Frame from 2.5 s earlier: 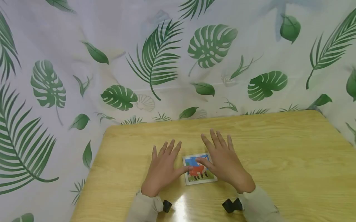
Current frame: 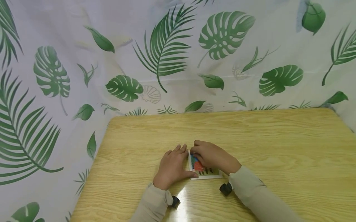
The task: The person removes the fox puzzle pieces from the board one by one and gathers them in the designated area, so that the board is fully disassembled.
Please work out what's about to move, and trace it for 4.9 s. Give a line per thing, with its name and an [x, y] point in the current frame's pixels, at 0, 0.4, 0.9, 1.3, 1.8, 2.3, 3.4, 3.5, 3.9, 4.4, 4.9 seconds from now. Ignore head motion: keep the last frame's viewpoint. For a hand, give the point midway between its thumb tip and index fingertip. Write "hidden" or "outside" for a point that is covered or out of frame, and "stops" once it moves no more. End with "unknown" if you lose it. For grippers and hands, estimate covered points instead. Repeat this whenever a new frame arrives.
white fox puzzle board: [204, 166] [204, 166] [204, 166] [204, 166] [199, 166] stops
blue and green corner puzzle piece: [194, 157] [193, 156] [193, 155] [198, 152] [219, 149] [233, 152] stops
right hand: [196, 151] [195, 152] [196, 151] [198, 149] [220, 146] [234, 148] [232, 147] [232, 147] [221, 140] [200, 148] [193, 154]

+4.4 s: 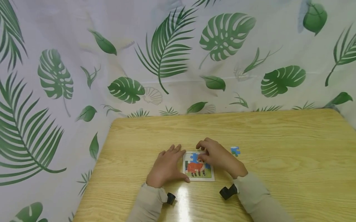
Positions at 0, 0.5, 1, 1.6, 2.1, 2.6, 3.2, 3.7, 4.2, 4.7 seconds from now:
blue puzzle piece with fox ear: [195, 157] [194, 157] [195, 157] [195, 157] [195, 153] [198, 148] [238, 147] [245, 148] stops
right hand: [201, 150] [195, 155] [195, 155] [195, 154] [195, 151] [198, 147] [234, 146] [241, 146] [247, 145] [242, 144]

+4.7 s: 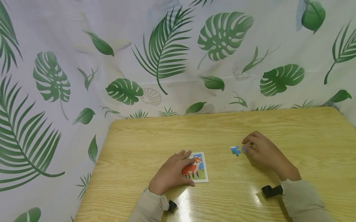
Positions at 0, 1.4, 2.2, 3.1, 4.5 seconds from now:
fox head corner puzzle piece: [199, 158] [198, 159] [197, 158] [197, 158] [254, 148]
left hand: [200, 166] [188, 163] unknown
right hand: [242, 144] [199, 158] [198, 156] [199, 149] [250, 140]

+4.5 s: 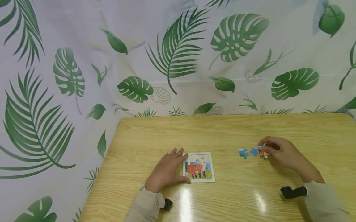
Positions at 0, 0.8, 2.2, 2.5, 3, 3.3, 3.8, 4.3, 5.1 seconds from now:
white fox puzzle board: hidden [199, 167] [208, 167] [208, 167] [209, 168] [209, 167] [209, 167] [210, 168] [201, 171]
fox head corner puzzle piece: [263, 152] [271, 151] stops
green and orange puzzle piece: [190, 168] [190, 168] [190, 168] [199, 166] [200, 166] [200, 166] [202, 164] [204, 165] [227, 163]
right hand: [259, 144] [266, 145] [201, 159] [201, 161] [203, 161] [203, 161] [202, 160] [205, 161] [225, 158]

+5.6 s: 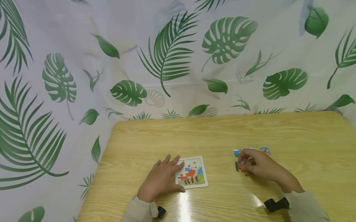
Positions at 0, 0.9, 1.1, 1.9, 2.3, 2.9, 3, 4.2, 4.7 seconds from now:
white fox puzzle board: [194, 172] [191, 172] [191, 172] [202, 172] [202, 172] hidden hidden [203, 172] [203, 171]
orange fox body puzzle piece: [190, 171] [190, 171] [190, 171] [190, 171] [201, 168] [200, 168] [200, 169] [208, 165] [240, 161]
right hand: [240, 161] [243, 163] [243, 161] [204, 160] [203, 163] [203, 162] [204, 162] [211, 156] [237, 152]

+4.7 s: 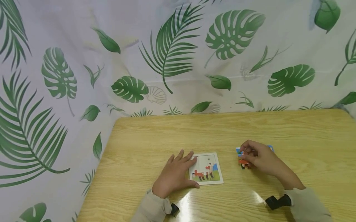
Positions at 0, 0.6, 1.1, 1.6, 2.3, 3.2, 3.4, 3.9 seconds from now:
white fox puzzle board: [205, 169] [205, 169] [202, 170] [200, 170] [197, 171] stops
orange fox body puzzle piece: [244, 160] [262, 162] [259, 164] [258, 164] hidden [259, 164] stops
blue puzzle piece with fox chest: [214, 168] [214, 168] [214, 168] [214, 168] [214, 168] [214, 168] [214, 168] [206, 176]
right hand: [240, 150] [259, 151] [255, 155] [256, 161] [249, 153] [207, 163] [207, 164] [205, 166]

